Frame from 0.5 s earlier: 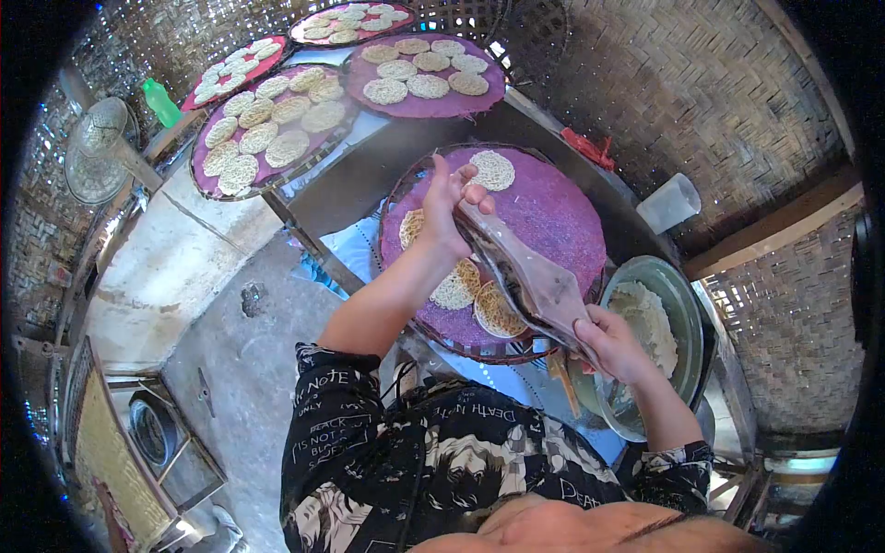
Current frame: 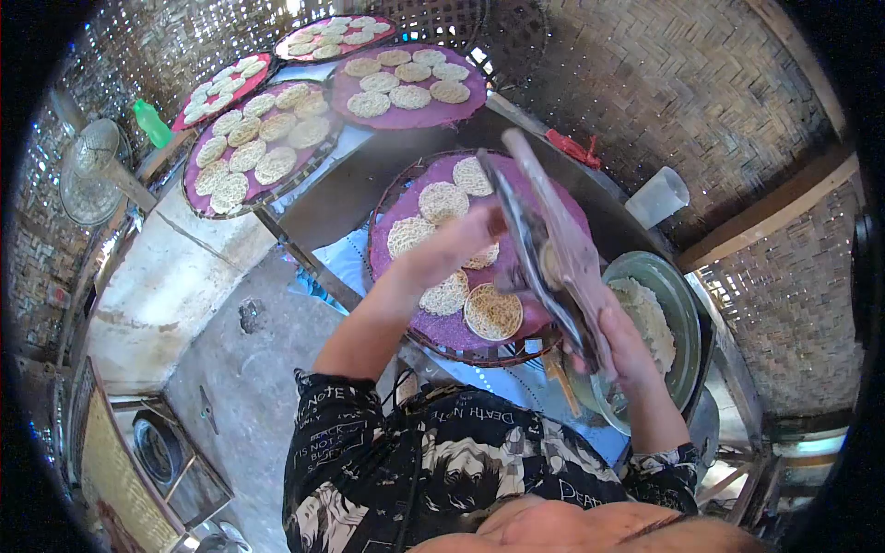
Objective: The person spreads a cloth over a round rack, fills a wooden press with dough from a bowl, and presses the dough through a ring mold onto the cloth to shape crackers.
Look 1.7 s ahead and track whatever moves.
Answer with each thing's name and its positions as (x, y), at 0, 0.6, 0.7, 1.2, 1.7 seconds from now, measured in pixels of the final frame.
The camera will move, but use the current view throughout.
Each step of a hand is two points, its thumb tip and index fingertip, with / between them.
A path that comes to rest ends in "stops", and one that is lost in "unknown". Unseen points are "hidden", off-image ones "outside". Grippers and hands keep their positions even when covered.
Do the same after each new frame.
wooden dough press: (550, 257) (325, 275) (327, 278) (336, 272) (339, 270)
white ring mold: (494, 311) (494, 312) (493, 312) (497, 311) (538, 261)
left hand: (507, 237)/(525, 209) (346, 256)/(342, 240) (355, 257)/(350, 240) (370, 257)/(363, 239) (370, 261)/(361, 242)
right hand: (604, 306)/(571, 296) (525, 308)/(531, 309) (524, 309)/(532, 310) (528, 308)/(537, 307) (564, 267)/(569, 268)

